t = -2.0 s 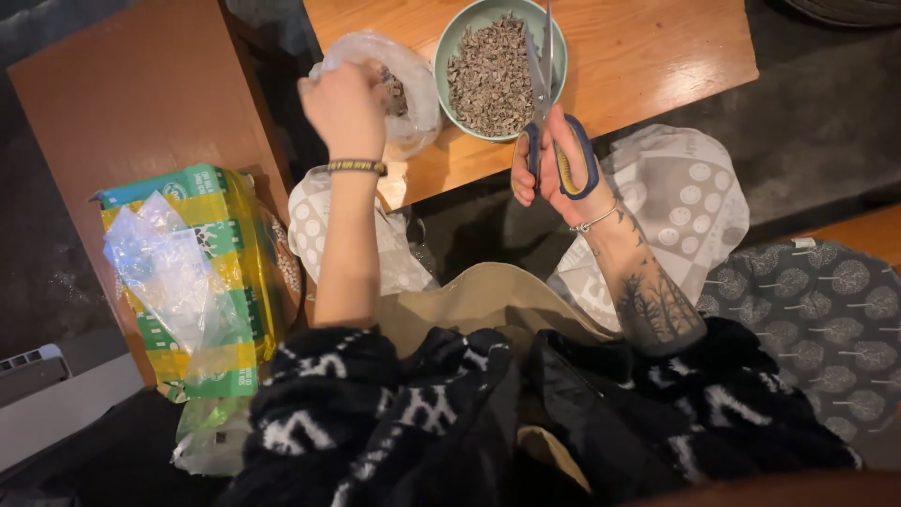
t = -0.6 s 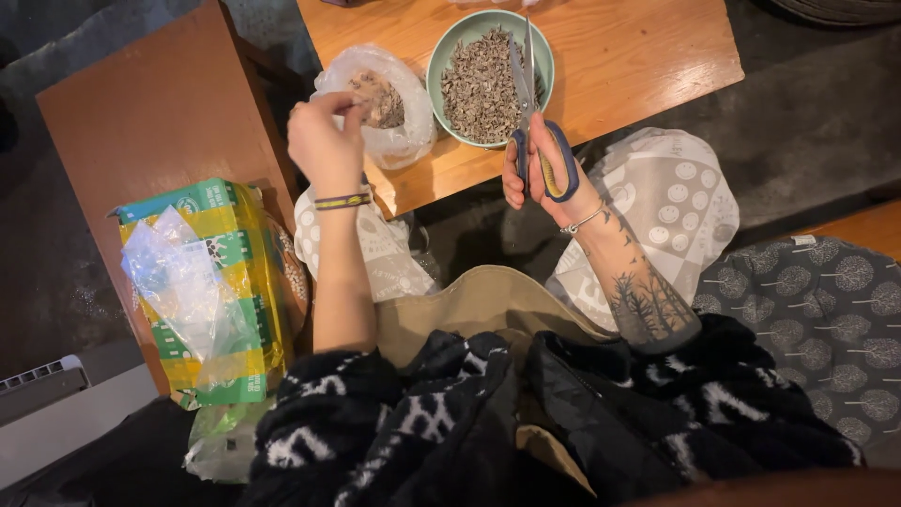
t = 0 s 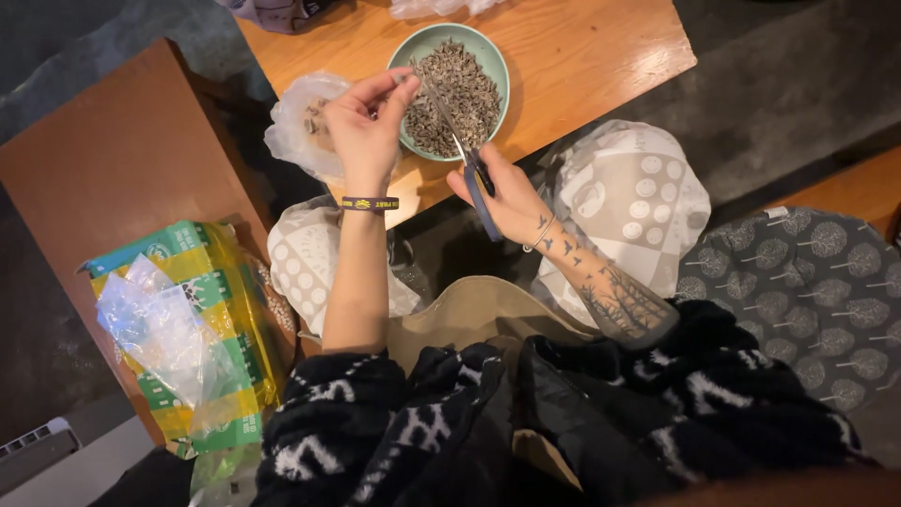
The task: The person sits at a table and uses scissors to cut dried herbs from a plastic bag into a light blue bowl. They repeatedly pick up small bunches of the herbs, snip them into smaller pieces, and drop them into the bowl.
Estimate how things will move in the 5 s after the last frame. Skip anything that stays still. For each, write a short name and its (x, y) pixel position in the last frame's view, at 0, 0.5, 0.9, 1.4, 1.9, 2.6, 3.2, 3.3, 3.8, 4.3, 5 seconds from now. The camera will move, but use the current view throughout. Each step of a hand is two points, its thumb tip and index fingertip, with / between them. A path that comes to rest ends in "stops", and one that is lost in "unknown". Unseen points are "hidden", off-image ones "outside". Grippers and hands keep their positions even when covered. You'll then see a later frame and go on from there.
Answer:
blue and yellow handled scissors: (460, 149) (456, 144) (457, 144) (454, 142) (466, 134) (465, 140) (469, 135) (471, 133) (472, 133) (470, 136) (464, 140)
small bunch of dried herbs: (417, 75) (416, 81) (420, 83) (416, 85) (429, 88) (431, 89) (430, 90) (434, 93) (432, 94) (432, 110) (425, 110)
left hand: (416, 84)/(410, 73) (419, 88)/(414, 77) (421, 86)/(416, 80) (417, 93)/(418, 85) (434, 96)/(430, 89) (437, 103)/(426, 85) (438, 101)/(441, 94) (440, 102)/(447, 100) (437, 101)/(436, 82) (428, 117)/(435, 123) (422, 116)/(432, 118)
right hand: (450, 176)/(474, 177) (447, 171)/(468, 178) (446, 171)/(465, 184) (440, 177)/(472, 173) (450, 166)/(494, 170) (451, 165)/(490, 181) (452, 168)/(497, 168) (452, 166)/(500, 168) (452, 169)/(498, 160) (452, 171)/(497, 163) (448, 177)/(492, 167)

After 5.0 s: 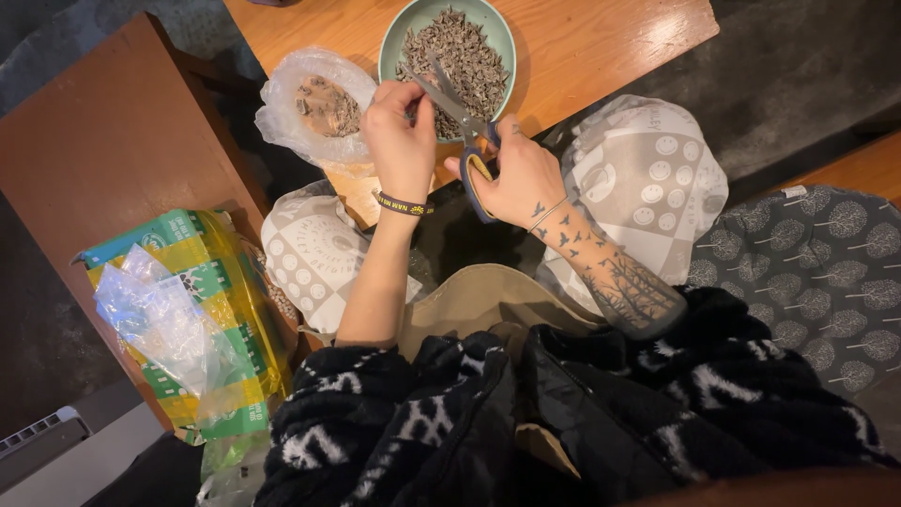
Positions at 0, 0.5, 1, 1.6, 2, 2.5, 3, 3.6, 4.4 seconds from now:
blue and yellow handled scissors: (467, 123) (468, 121) (470, 121) (469, 124) (473, 121) (465, 125) (477, 118) (473, 119) (450, 183)
small bunch of dried herbs: (425, 90) (424, 84) (427, 85) (421, 70) (427, 77) (417, 66) (435, 74) (426, 73) (403, 121)
left hand: (422, 97)/(432, 99) (422, 87)/(425, 84) (427, 94)/(427, 86) (420, 80)/(420, 58) (429, 84)/(437, 81) (420, 81)/(413, 59) (441, 86)/(438, 64) (422, 79)/(435, 79) (400, 119)/(403, 125)
right hand: (451, 163)/(497, 152) (451, 162)/(499, 151) (455, 158)/(503, 149) (449, 164)/(496, 155) (460, 154)/(510, 149) (446, 166)/(492, 154) (459, 151)/(510, 146) (453, 157)/(501, 148) (449, 201)/(460, 190)

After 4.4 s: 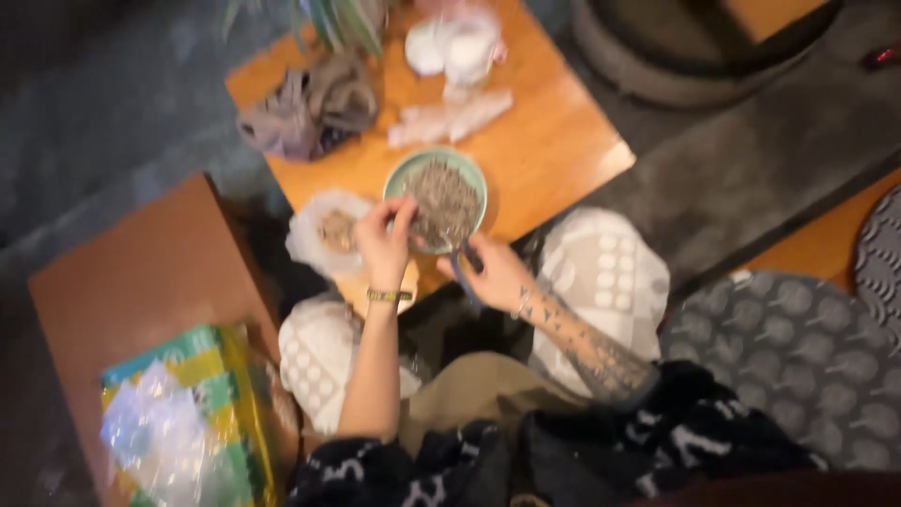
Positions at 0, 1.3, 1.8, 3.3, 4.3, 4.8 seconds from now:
blue and yellow handled scissors: (450, 251) (436, 230) (456, 211) (472, 172) (476, 182) (483, 195)
small bunch of dried herbs: (414, 201) (398, 185) hidden hidden hidden hidden
left hand: (411, 200)/(414, 205) (397, 189)/(397, 185) (409, 173)/(413, 163) (328, 183)/(315, 157) (323, 171)/(331, 184) (343, 192)/(355, 203)
right hand: (449, 266)/(459, 257) (427, 247)/(449, 261) (453, 221)/(461, 249) (503, 166)/(474, 209) (504, 179)/(482, 233) (506, 192)/(483, 244)

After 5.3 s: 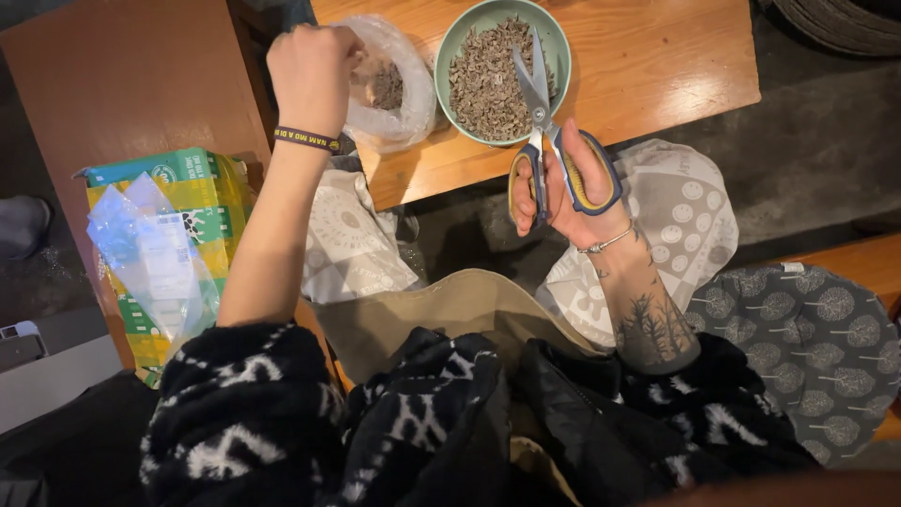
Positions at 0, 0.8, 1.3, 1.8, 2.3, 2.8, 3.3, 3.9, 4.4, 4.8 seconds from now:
blue and yellow handled scissors: (539, 117) (537, 120) (535, 121) (497, 139) (502, 131) stops
small bunch of dried herbs: hidden hidden (366, 50) (475, 55) (489, 76) (481, 71) stops
left hand: (339, 53)/(344, 65) (335, 89)/(365, 101) (365, 50)/(361, 49) (474, 71)/(467, 55) (487, 91)/(491, 78) (477, 79)/(480, 70) (479, 77)/(483, 82) stops
right hand: (570, 120)/(522, 180) (567, 124)/(522, 184) (556, 125)/(515, 181) (480, 166)/(500, 177) (485, 158)/(503, 153) (491, 154)/(499, 169) (499, 150)/(494, 174) (496, 141)/(491, 173) (487, 150)/(498, 176) (486, 152)/(499, 176)

